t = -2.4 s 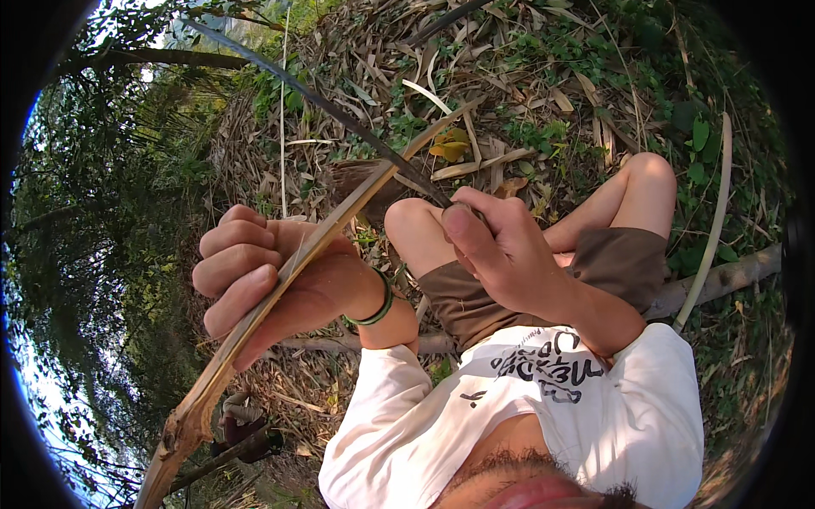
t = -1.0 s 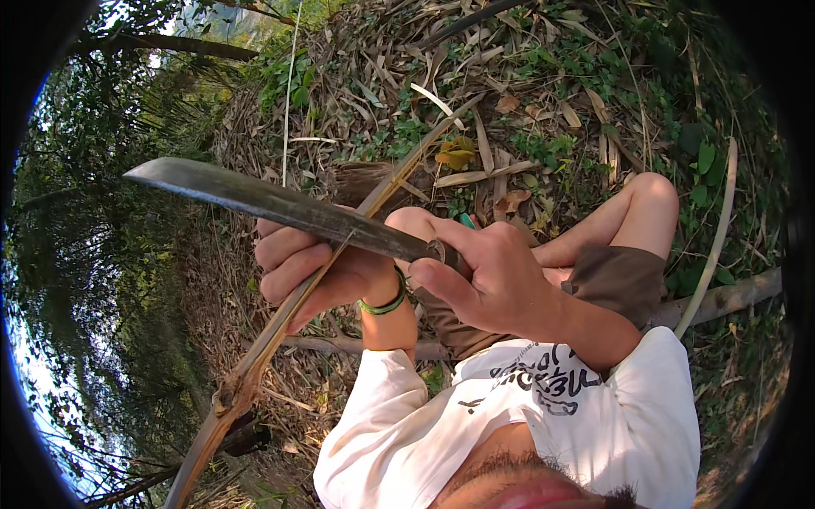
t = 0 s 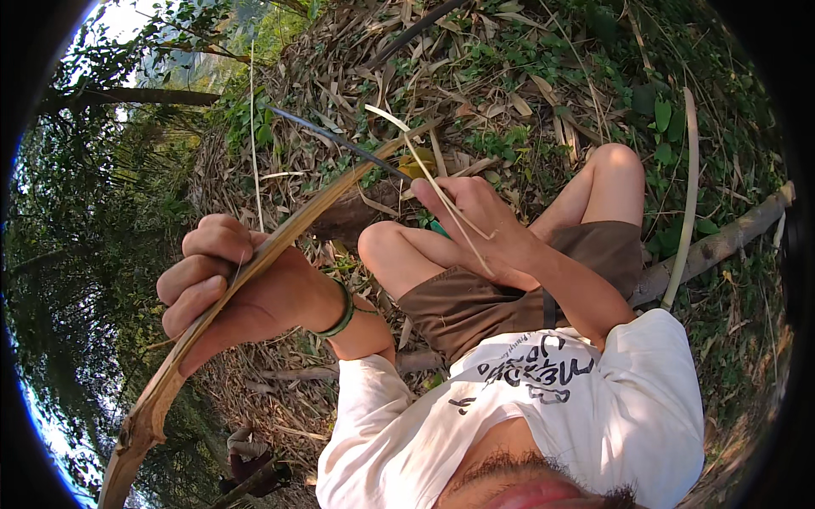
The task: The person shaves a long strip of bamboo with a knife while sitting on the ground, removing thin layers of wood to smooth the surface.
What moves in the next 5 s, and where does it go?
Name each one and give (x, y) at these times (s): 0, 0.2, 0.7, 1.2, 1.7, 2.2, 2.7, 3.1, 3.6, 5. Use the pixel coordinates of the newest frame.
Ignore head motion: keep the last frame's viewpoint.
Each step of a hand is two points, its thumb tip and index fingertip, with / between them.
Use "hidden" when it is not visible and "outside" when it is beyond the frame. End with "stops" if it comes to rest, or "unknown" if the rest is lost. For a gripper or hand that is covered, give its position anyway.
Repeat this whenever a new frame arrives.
long split bamboo strip: (283, 237) (291, 229) (271, 199) (249, 191) (232, 194) (246, 223) (259, 211) (262, 225) (255, 178) (262, 120)
machete knife with wooden handle: (363, 153) (331, 183) (416, 136) (445, 124) (451, 138) (434, 128) (428, 148) (443, 149) (369, 141) (458, 110)
left hand: (195, 396)/(207, 296) (193, 388)/(201, 299) (160, 337)/(178, 254) (146, 302)/(162, 234) (141, 286)/(160, 223) (148, 348)/(178, 293) (167, 359)/(178, 278) (120, 393)/(128, 315) (110, 317)/(132, 237) (100, 187)/(133, 150)
right hand: (414, 193)/(438, 210) (398, 219)/(418, 220) (443, 157)/(455, 176) (459, 142)/(476, 167) (469, 160)/(483, 187) (460, 159)/(475, 190) (452, 180)/(468, 211) (459, 176)/(474, 206) (401, 162)/(427, 179) (471, 110)/(485, 135)

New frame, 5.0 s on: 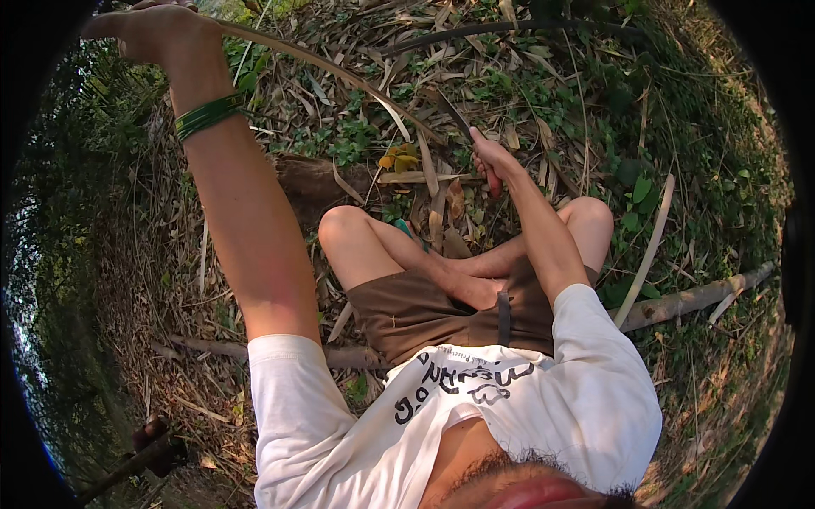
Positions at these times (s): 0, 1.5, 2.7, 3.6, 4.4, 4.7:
long split bamboo strip: (293, 51) (283, 62) (299, 65) (303, 52) (291, 76) (262, 75)
machete knife with wooden handle: (461, 123) (451, 133) (510, 62) (461, 153) (460, 158) (464, 118)
right hand: (472, 128)/(477, 155) (465, 137)/(477, 165) (499, 87)/(477, 103) (478, 172)/(487, 193) (474, 168)/(477, 195) (477, 135)/(481, 161)

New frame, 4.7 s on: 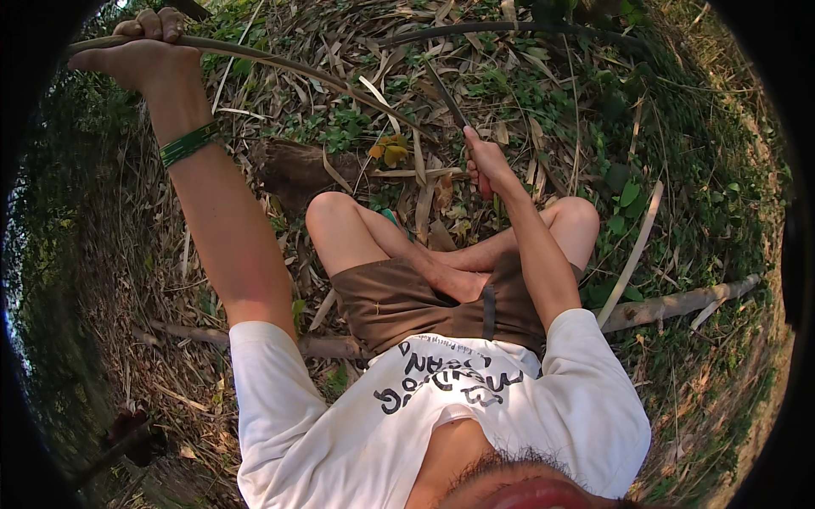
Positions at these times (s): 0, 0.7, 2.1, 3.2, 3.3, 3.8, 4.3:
long split bamboo strip: (261, 56) (251, 53) (288, 98) (277, 119) (290, 115) (302, 107) (295, 118)
machete knife with wooden handle: (455, 112) (471, 110) (328, 98) (433, 128) (457, 149) (459, 117) (453, 124)
left hand: (70, 77)/(137, 39) (47, 131)/(126, 16) (59, 263)/(107, 54) (75, 245)/(101, 114) (75, 257)/(128, 106) (73, 221)/(113, 151) (79, 235)/(123, 200)
right hand: (467, 130)/(469, 155) (473, 145)/(469, 164) (373, 175)/(371, 199) (446, 154)/(449, 181) (467, 170)/(471, 201) (477, 145)/(476, 179) (466, 142)/(453, 164)

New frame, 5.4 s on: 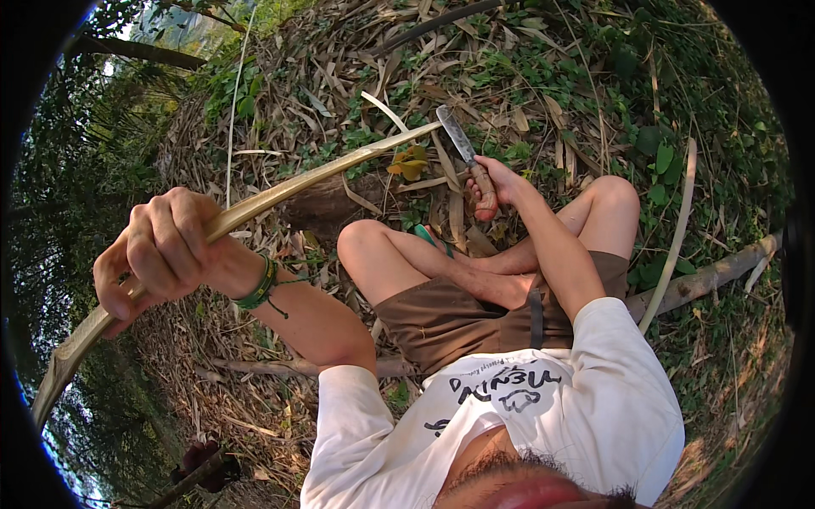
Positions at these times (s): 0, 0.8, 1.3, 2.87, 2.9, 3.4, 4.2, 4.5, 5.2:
long split bamboo strip: (248, 209) (263, 220) (279, 210) (250, 224) (250, 226) (259, 223) (262, 232) (263, 225) (267, 225)
machete knife with wooden handle: (461, 141) (474, 140) (468, 141) (434, 142) (434, 143) (431, 138) (415, 141) (423, 139) (406, 147)
left hand: (116, 342)/(128, 324) (142, 353)/(151, 352) (139, 365)/(161, 372) (134, 331)/(151, 339) (134, 331)/(151, 339) (134, 333)/(152, 344) (139, 358)/(165, 368) (135, 350)/(161, 357) (140, 367)/(166, 371)
right hand: (475, 157)/(468, 173) (482, 143)/(492, 165) (477, 145)/(490, 167) (445, 153)/(456, 181) (446, 154)/(456, 182) (448, 156)/(458, 186) (441, 167)/(459, 201) (443, 159)/(458, 190) (433, 171)/(454, 204)

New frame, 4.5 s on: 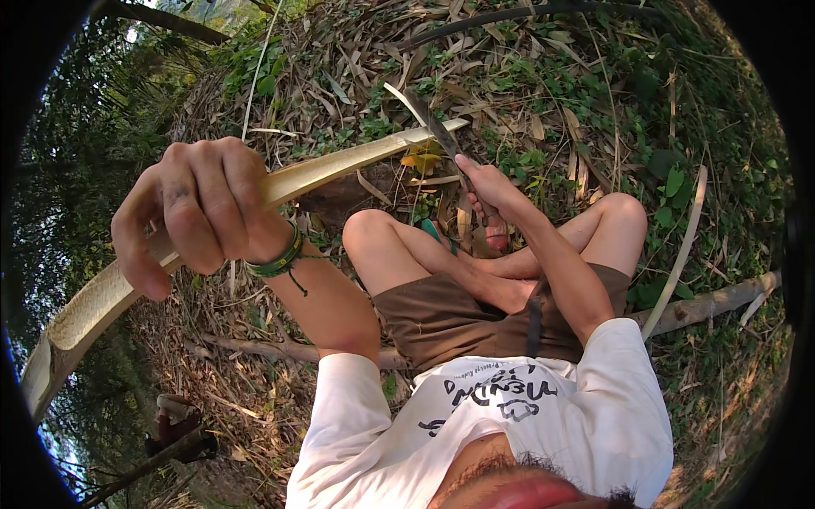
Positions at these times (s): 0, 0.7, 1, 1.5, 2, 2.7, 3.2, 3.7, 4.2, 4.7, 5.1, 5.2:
long split bamboo strip: (283, 185) (287, 184) (287, 185) (300, 185) (303, 188) (293, 192) (253, 140) (283, 210) (311, 220) (311, 212) (314, 225) (316, 223)
machete knife with wooden handle: (441, 134) (423, 139) (415, 135) (438, 131) (431, 134) (431, 133) (492, 142) (453, 142) (386, 148) (399, 137) (356, 167) (408, 143)
left hand: (132, 294)/(157, 305) (134, 311)/(160, 319) (138, 305)/(164, 311) (138, 299)/(170, 306) (140, 306)/(174, 317) (130, 290)/(168, 281) (82, 265)/(142, 166) (159, 411)/(176, 247) (194, 439)/(198, 293) (185, 428)/(200, 286) (199, 435)/(212, 291) (202, 436)/(218, 292)
right hand: (457, 155)/(469, 188) (447, 165)/(464, 200) (441, 163)/(458, 199) (451, 155)/(464, 188) (453, 156)/(465, 189) (445, 173)/(453, 193) (496, 184)/(506, 180) (463, 187)/(474, 198) (427, 191)/(446, 205) (428, 180)/(442, 201) (420, 199)/(444, 214) (435, 187)/(455, 205)

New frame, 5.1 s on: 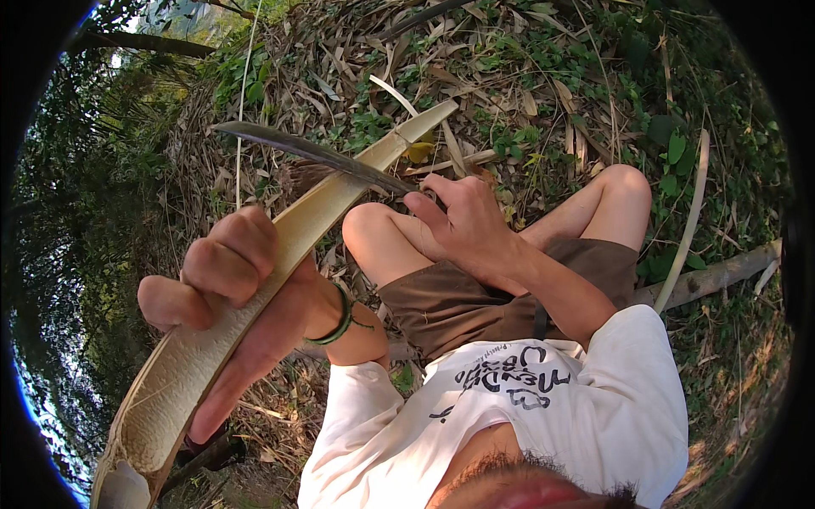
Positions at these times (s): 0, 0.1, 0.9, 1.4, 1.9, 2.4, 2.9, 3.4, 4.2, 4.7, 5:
long split bamboo strip: (293, 232) (293, 230) (289, 208) (272, 202) (247, 191) (238, 162) (249, 105) (255, 65) (252, 54) (273, 57) (272, 64)
machete knife with wooden handle: (344, 164) (395, 133) (453, 111) (437, 117) (457, 129) (485, 126) (469, 106) (477, 73) (475, 123) (471, 93) (472, 102)
left hand: (204, 438)/(202, 306) (207, 439)/(207, 306) (184, 425)/(187, 295) (160, 397)/(165, 287) (139, 362)/(141, 249) (79, 342)/(83, 255) (39, 233)/(77, 146) unknown
right hand: (411, 189)/(439, 201) (426, 175)/(450, 191) (467, 127)/(483, 154) (453, 136)/(473, 158) (465, 159)/(477, 167) (489, 152)/(501, 168) (482, 137)/(491, 156) (479, 115)/(481, 139) (482, 135)/(491, 162) (470, 128)/(481, 147) (488, 117)/(497, 142)

